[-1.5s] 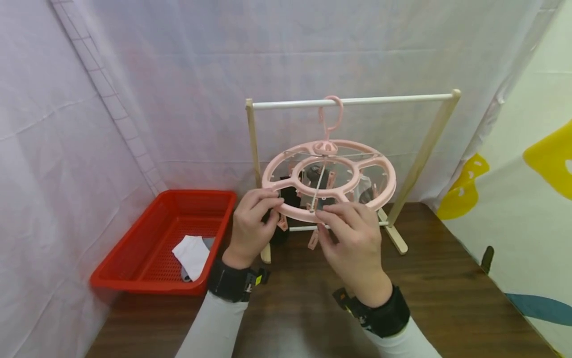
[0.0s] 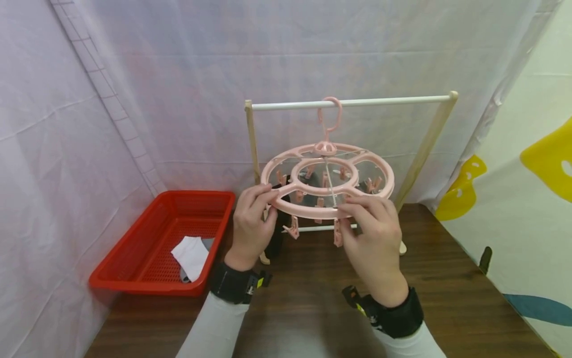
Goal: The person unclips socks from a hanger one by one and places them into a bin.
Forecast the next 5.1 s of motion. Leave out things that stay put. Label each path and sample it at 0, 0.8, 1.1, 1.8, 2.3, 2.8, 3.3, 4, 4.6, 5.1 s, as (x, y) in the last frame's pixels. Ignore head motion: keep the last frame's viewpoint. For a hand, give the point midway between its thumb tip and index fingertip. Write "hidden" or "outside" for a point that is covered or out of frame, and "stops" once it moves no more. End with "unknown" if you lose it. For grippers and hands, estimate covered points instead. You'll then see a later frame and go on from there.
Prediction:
left hand: (273, 197) (276, 198) (276, 198) (283, 204) (292, 209) (299, 212) (295, 212) (276, 199) (279, 199) (284, 201)
right hand: (337, 210) (342, 211) (329, 217) (319, 217) (318, 216) (317, 217) (324, 215) (334, 214) (339, 212) (328, 215)

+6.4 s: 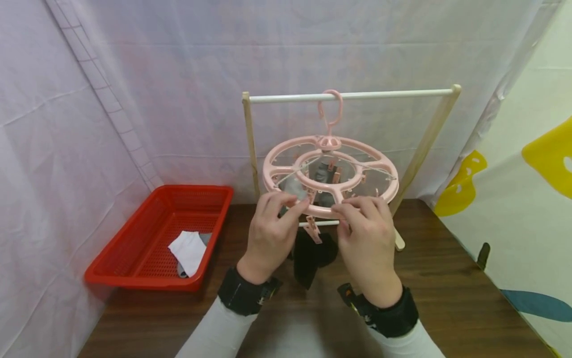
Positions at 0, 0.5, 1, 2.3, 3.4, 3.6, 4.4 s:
black sock: (312, 255) (312, 255) (312, 255) (312, 255) (326, 248) (326, 251) (320, 253)
left hand: (300, 204) (295, 203) (290, 200) (298, 227) (326, 239) (326, 244) (322, 249)
right hand: (336, 210) (342, 207) (346, 205) (348, 203) (346, 204) (345, 205) (336, 211)

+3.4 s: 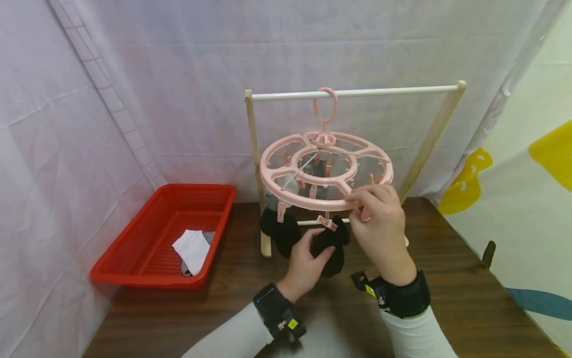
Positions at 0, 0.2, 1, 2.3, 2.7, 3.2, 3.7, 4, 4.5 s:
black sock: (330, 247) (330, 249) (325, 252) (319, 256) (322, 255) (323, 258) (326, 262) stops
left hand: (329, 237) (330, 242) (325, 248) (319, 247) (319, 250) (321, 252) (324, 253) stops
right hand: (349, 202) (348, 203) (339, 209) (327, 251) (334, 241) (319, 228) stops

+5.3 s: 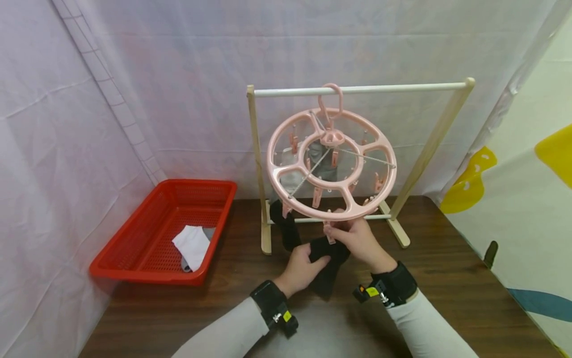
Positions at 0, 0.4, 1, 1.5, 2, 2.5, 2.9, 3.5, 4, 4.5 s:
black sock: (330, 262) (330, 262) (324, 263) (309, 265) (293, 265) (273, 248) (232, 225) (192, 213) (184, 220) (192, 238)
left hand: (327, 251) (327, 252) (321, 257) (308, 259) (292, 259) (269, 243) (230, 216) (191, 202) (183, 210) (194, 228)

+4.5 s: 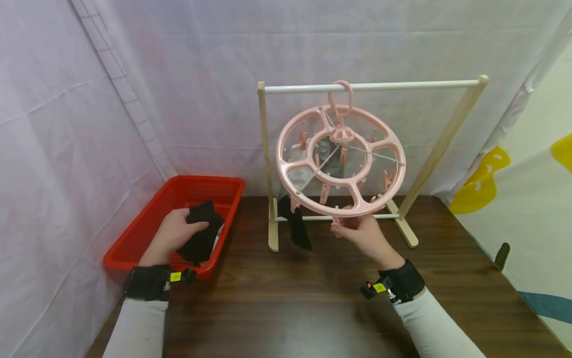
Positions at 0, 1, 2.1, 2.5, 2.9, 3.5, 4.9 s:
black sock: (202, 232) (201, 250) stops
left hand: (203, 223) (196, 208) (263, 214) (283, 194) (293, 193) (299, 197) (303, 197)
right hand: (331, 222) (331, 222) (336, 217) (339, 215) (338, 215) (334, 220) (360, 224)

